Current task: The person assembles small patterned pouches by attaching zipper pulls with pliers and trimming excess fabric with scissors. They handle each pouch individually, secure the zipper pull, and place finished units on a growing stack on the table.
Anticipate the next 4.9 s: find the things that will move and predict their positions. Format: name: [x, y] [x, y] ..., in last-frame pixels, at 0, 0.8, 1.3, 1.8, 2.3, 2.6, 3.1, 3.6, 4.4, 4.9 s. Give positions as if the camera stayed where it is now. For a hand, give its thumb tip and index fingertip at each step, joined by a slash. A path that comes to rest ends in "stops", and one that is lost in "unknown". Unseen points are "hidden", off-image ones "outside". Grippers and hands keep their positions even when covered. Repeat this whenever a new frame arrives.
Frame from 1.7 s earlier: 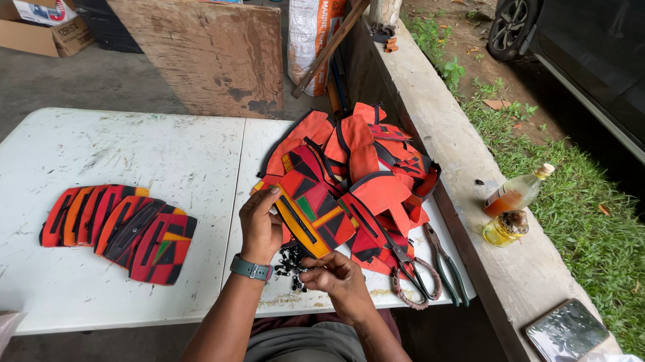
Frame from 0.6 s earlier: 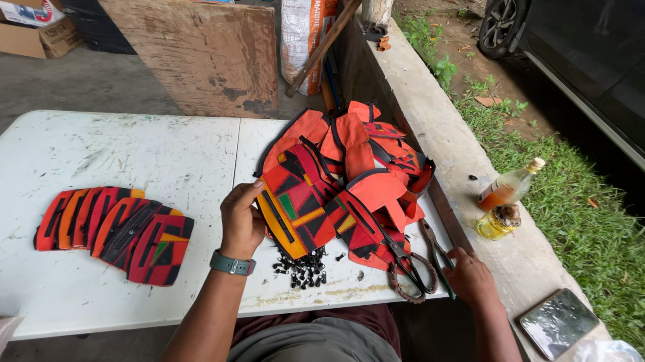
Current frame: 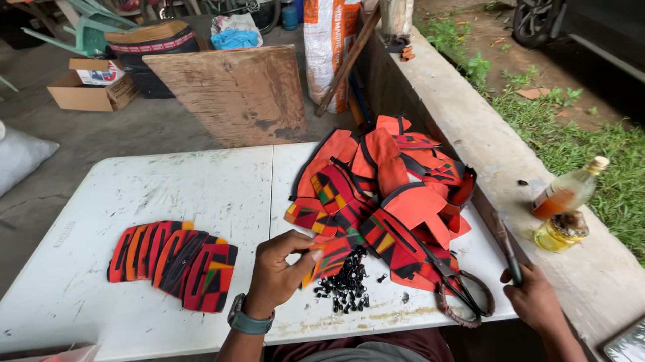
patterned pouch with yellow zipper band: [324, 256] [334, 266] [343, 272] [341, 284] [313, 230] [323, 220] [325, 225] [335, 243] [338, 255] [321, 247]
green-handled pliers: [508, 251] [391, 261] [393, 265] [400, 269] [407, 269] [370, 295] [367, 300] [369, 314] [374, 321] [380, 331]
left hand: [320, 254]/[313, 248] [344, 278]/[352, 249] [346, 283]/[360, 260] [326, 297]/[329, 272] [311, 259]/[311, 246] [325, 247]/[328, 232] [338, 256]/[338, 244] [346, 270]/[346, 262] [349, 284]/[348, 278] [324, 255]/[321, 237]
right hand: [504, 286]/[504, 277] [433, 274]/[418, 250] [442, 286]/[425, 261] [439, 277]/[429, 262] [418, 299]/[416, 270] [375, 330]/[371, 307] [370, 334]/[366, 318] [375, 351]/[371, 330] [377, 361]/outside outside

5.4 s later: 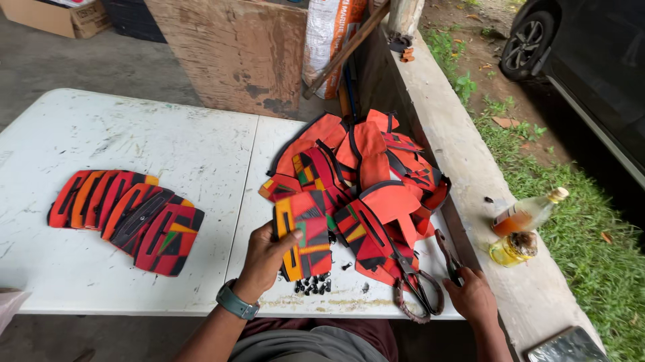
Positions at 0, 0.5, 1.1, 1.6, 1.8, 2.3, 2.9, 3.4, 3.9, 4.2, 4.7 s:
patterned pouch with yellow zipper band: [303, 235] [315, 256] [330, 278] [341, 297] [342, 295] [307, 218] [305, 234] [305, 234] [296, 247] [274, 264] [173, 242]
scissors with cloth-wrapped handles: [410, 281] [412, 277] [412, 278] [396, 273] [395, 275] [399, 284] [389, 280] [378, 285] [417, 282] [407, 279] [414, 280]
left hand: [299, 232]/[302, 225] [310, 247]/[313, 230] [333, 267]/[335, 241] [345, 280]/[347, 263] [350, 273]/[345, 265] [312, 247]/[328, 234] [322, 250]/[329, 236] [319, 251]/[328, 236] [285, 222]/[284, 219] [268, 243]/[268, 234] [192, 264]/[136, 227]
right hand: [444, 279]/[456, 275] [419, 291]/[422, 277] [407, 295]/[427, 282] [402, 288]/[412, 269] [401, 291]/[410, 277] [408, 307]/[417, 284] [401, 295]/[407, 281] [387, 310]/[395, 282] [412, 306]/[423, 292] [404, 309]/[414, 291] [404, 296]/[413, 281]

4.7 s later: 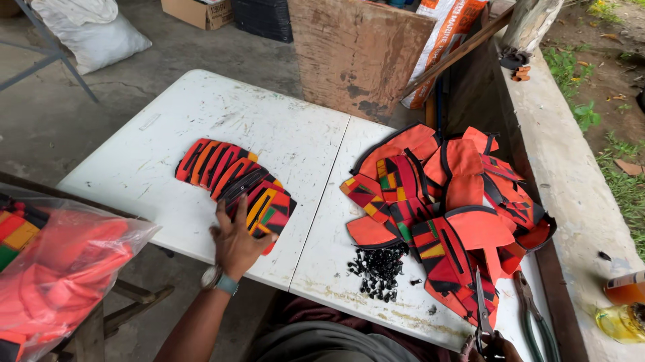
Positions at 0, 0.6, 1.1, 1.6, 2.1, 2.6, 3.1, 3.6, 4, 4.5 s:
patterned pouch with yellow zipper band: [264, 214] [254, 177] [263, 179] stops
scissors with cloth-wrapped handles: [483, 322] [493, 338] [512, 338] [513, 309] [519, 299] [504, 269] [504, 269] [511, 268] [511, 268] [446, 269]
patterned pouch with red zipper band: [442, 253] [442, 253] [460, 265] [433, 115] [306, 74] [299, 48] [234, 207] [248, 257] [237, 273] [249, 266]
chain of joined orange and patterned pouch panels: [478, 227] [478, 227] [478, 227] [482, 241] [391, 209] [390, 207] [376, 216] [382, 218] [382, 219] [381, 211]
left hand: [273, 238]/[238, 194] [259, 189]/[225, 163] [436, 254]/[470, 249] [432, 128]/[426, 121] [280, 82]/[279, 76] [281, 56]/[282, 48] [188, 172]/[198, 171] [173, 230]/[178, 207] [312, 249]/[298, 208] [297, 235]/[311, 209]
right hand: [466, 335]/[479, 322] [484, 356]/[500, 350] [501, 355]/[521, 350] [504, 328]/[522, 325] [511, 311]/[524, 307] [520, 297]/[540, 294] [515, 345]/[539, 336] [496, 283]/[513, 272] [495, 280]/[526, 280] [442, 270]/[443, 250]

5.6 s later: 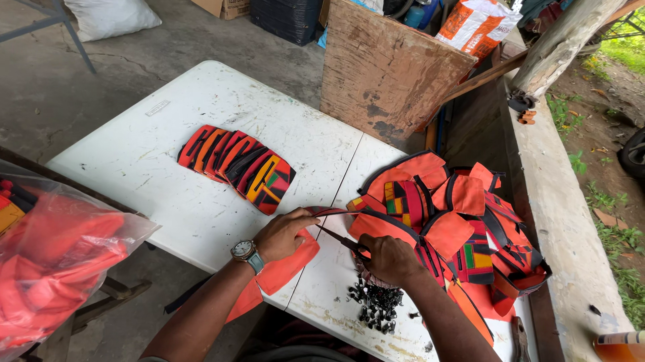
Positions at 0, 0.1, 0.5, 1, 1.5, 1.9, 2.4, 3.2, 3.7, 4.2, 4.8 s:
scissors with cloth-wrapped handles: [355, 247] [355, 246] [374, 243] [415, 268] [413, 260] [408, 252] [443, 286] [463, 300] [467, 323] [501, 286] [503, 286]
patterned pouch with red zipper band: [267, 274] [268, 272] [286, 256] [333, 221] [335, 203] [335, 209] [326, 223] [403, 235] [441, 323] [457, 278] [453, 271]
chain of joined orange and patterned pouch panels: [383, 229] [384, 228] [394, 226] [414, 221] [413, 211] [415, 211] [418, 229] stops
left hand: [303, 239]/[317, 221] [301, 228]/[317, 218] [321, 183]/[338, 179] [364, 204]/[365, 192] [371, 209]/[373, 208] [373, 213]/[371, 212] [334, 216]/[335, 181] [380, 192]/[392, 189] [419, 346]/[430, 343] [427, 278]/[412, 272] [418, 273]/[430, 281]
right hand: [366, 262]/[364, 248] [367, 261]/[364, 248] [376, 255]/[380, 242] [410, 272]/[400, 270] [417, 274]/[418, 261] [412, 261]/[418, 255] [443, 289]/[444, 283] [463, 291]/[443, 296] [458, 317]/[442, 302] [456, 281]/[479, 257] [477, 288]/[477, 269]

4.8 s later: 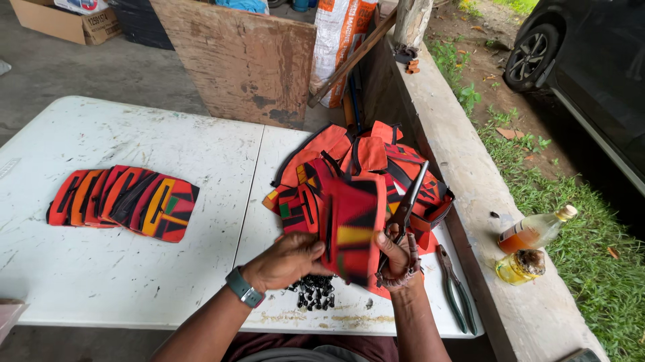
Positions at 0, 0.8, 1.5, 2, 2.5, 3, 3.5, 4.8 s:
scissors with cloth-wrapped handles: [399, 226] [376, 231] [371, 239] [368, 256] [367, 269] [364, 246] [363, 258] [414, 307]
patterned pouch with red zipper band: [352, 230] [335, 219] [336, 220] [335, 238] [339, 250] [329, 226] [336, 241] [354, 284]
left hand: [317, 246]/[333, 248] [318, 233]/[318, 220] [321, 234]/[314, 215] [317, 228]/[309, 227] [318, 237]/[316, 224] [315, 196]/[315, 201] [321, 222]/[325, 219] [391, 263]/[397, 252]
right hand: [377, 237]/[376, 219] [355, 238]/[355, 233] [343, 247]/[353, 241] [336, 268]/[348, 248] [339, 275]/[349, 256] [336, 255]/[342, 242] [331, 266]/[341, 248] [401, 305]/[397, 285]

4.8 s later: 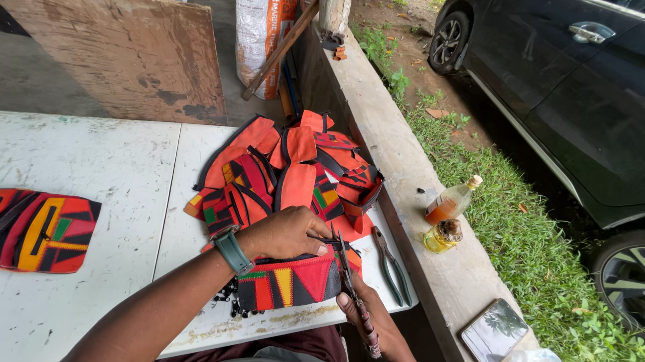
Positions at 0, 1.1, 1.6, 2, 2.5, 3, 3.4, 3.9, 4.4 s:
scissors with cloth-wrapped handles: [352, 292] [370, 255] stops
patterned pouch with red zipper band: [288, 281] [142, 344] [169, 351] [191, 356] outside [206, 347] [218, 338] [226, 350] [221, 359]
small black zipper pull: hidden hidden [306, 258] [315, 277] [271, 280] [241, 281] [250, 281] [261, 287] [256, 294]
left hand: [322, 253]/[329, 240] [161, 285]/[153, 289] [260, 318]/[272, 324] unknown
right hand: [335, 294]/[334, 273] [333, 270]/[335, 254] [308, 262]/[311, 264] [320, 273]/[318, 270] [279, 275]/[279, 268] [250, 279]/[248, 271] [260, 286]/[255, 279] [266, 289]/[268, 262] [264, 294]/[263, 261]

